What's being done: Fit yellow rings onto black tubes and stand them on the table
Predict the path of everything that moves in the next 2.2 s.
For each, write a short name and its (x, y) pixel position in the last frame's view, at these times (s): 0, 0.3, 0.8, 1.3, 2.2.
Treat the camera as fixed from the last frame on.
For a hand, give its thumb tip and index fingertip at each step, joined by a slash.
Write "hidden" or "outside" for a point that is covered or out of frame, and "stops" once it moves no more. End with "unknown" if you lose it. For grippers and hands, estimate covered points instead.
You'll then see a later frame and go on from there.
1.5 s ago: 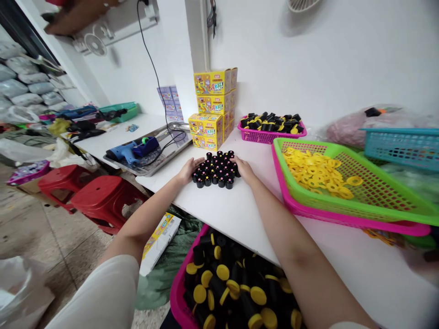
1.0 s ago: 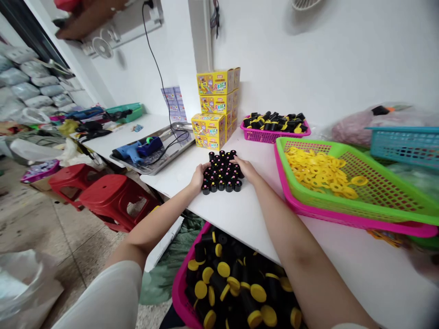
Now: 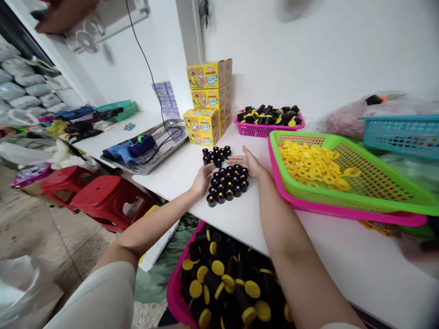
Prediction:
left hand: (202, 165)/(212, 163) (193, 140)/(201, 138) (211, 141)/(221, 144) (211, 147)/(223, 150) (223, 137)/(230, 143)
right hand: (242, 146)/(228, 160) (250, 143)/(236, 152) (248, 146)/(236, 154) (245, 147)/(237, 153) (244, 148)/(238, 149)

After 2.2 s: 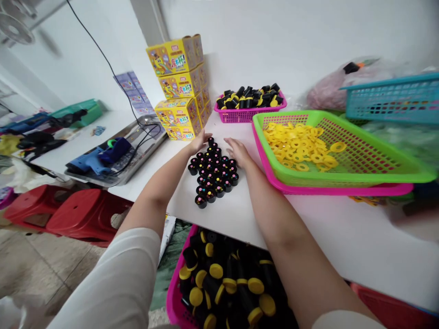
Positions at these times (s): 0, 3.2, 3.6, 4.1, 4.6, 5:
black tube: hidden hidden hidden hidden (248, 311) outside
yellow ring with cap: hidden hidden hidden hidden (243, 290) outside

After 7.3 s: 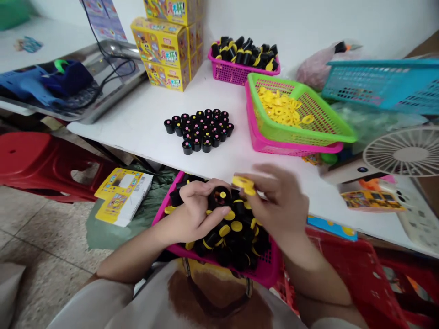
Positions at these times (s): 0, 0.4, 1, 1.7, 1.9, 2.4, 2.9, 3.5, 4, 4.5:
green basket of yellow rings: (295, 110) (295, 110) (295, 110) (295, 110) (295, 110) (295, 110) (291, 106) (316, 70) outside (310, 71)
black tube: (221, 197) (215, 205) (211, 212) (228, 229) (230, 237) (249, 221) hidden hidden hidden hidden
yellow ring with cap: (243, 185) (221, 205) (214, 209) (226, 217) (230, 227) (255, 234) hidden hidden hidden hidden
left hand: (226, 209)/(208, 197) (219, 217)/(216, 202) (214, 196)/(211, 187) (220, 207)/(222, 196) (231, 240)/(231, 220) (210, 215)/(194, 205) (165, 190)/(156, 189) stops
right hand: (250, 181)/(251, 167) (234, 211)/(222, 193) (217, 219)/(214, 197) (225, 231)/(227, 210) (232, 251)/(233, 206) (249, 245)/(241, 202) (288, 138)/(287, 126) (297, 126)/(287, 128) (293, 104)/(281, 110) (291, 131)/(281, 133)

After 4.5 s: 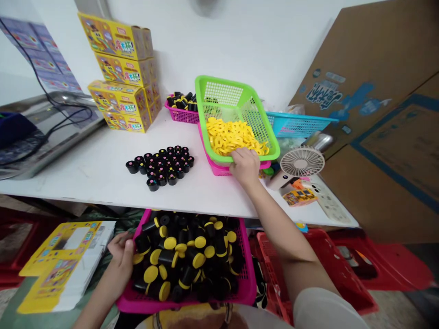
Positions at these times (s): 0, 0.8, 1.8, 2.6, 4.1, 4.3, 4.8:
green basket of yellow rings: (235, 122) (232, 144) stops
black tube: (152, 184) (153, 186) (185, 226) (188, 228) (188, 244) (190, 237) hidden
yellow ring with cap: hidden hidden (188, 219) (189, 222) (191, 235) (191, 226) hidden
left hand: (134, 238)/(125, 236) (160, 191)/(143, 177) (196, 232)/(187, 217) (186, 225)/(186, 209) (180, 224)/(194, 207) (181, 222)/(192, 204) (154, 209)/(141, 193)
right hand: (235, 159)/(230, 161) (221, 152)/(217, 149) (203, 229)/(190, 228) (199, 219)/(191, 227) (187, 242)/(181, 226) (193, 236)/(186, 222) (229, 266)/(202, 249)

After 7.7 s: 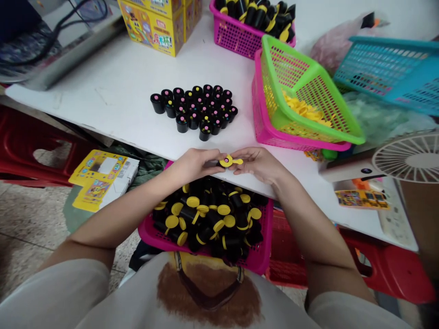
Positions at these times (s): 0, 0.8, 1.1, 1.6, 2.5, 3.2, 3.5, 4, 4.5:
black tube: (221, 163) (220, 163) (220, 161) (228, 185) (232, 240) (238, 247) (238, 252) (244, 243) hidden
yellow ring with cap: (227, 161) (226, 161) (225, 159) (237, 183) (235, 223) (239, 229) (235, 234) hidden hidden
left hand: (225, 172)/(224, 164) (227, 172)/(218, 166) (225, 172)/(218, 164) (232, 196)/(238, 175) (243, 226)/(242, 234) (246, 208)/(245, 234) (241, 217)/(236, 240) (245, 213)/(249, 226) (201, 195)/(211, 176)
right hand: (235, 167)/(230, 157) (221, 162)/(221, 156) (219, 163)/(221, 157) (232, 194)/(231, 176) (226, 250)/(237, 218) (246, 244)/(243, 234) (243, 251)/(246, 235) (243, 243)/(242, 233) (276, 258)/(260, 248)

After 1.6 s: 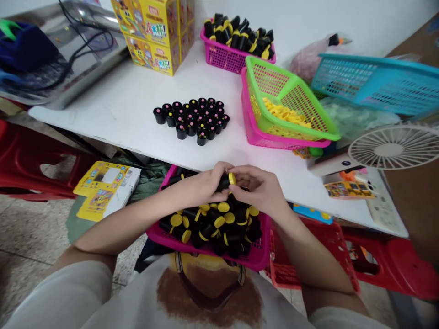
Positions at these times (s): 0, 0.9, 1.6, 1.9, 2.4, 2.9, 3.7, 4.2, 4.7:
black tube: (224, 181) (228, 221) (234, 229) (233, 232) (239, 226) hidden hidden hidden hidden
yellow ring with cap: (232, 179) (231, 209) (235, 215) (232, 220) hidden hidden hidden hidden hidden
black tube: (202, 138) (202, 138) (202, 138) (202, 138) (202, 138) (202, 138) (205, 146) (219, 164) (220, 190)
left hand: (229, 191)/(233, 172) (235, 207)/(238, 220) (240, 197)/(241, 221) (236, 206)/(233, 227) (240, 203)/(244, 215) (201, 187)/(208, 171) (207, 149)/(201, 140) (224, 173)/(222, 160) (238, 198)/(222, 184)
right hand: (228, 187)/(226, 173) (224, 234)/(231, 202) (242, 230)/(237, 216) (239, 234)/(239, 217) (239, 229)/(237, 216) (272, 246)/(256, 235) unknown

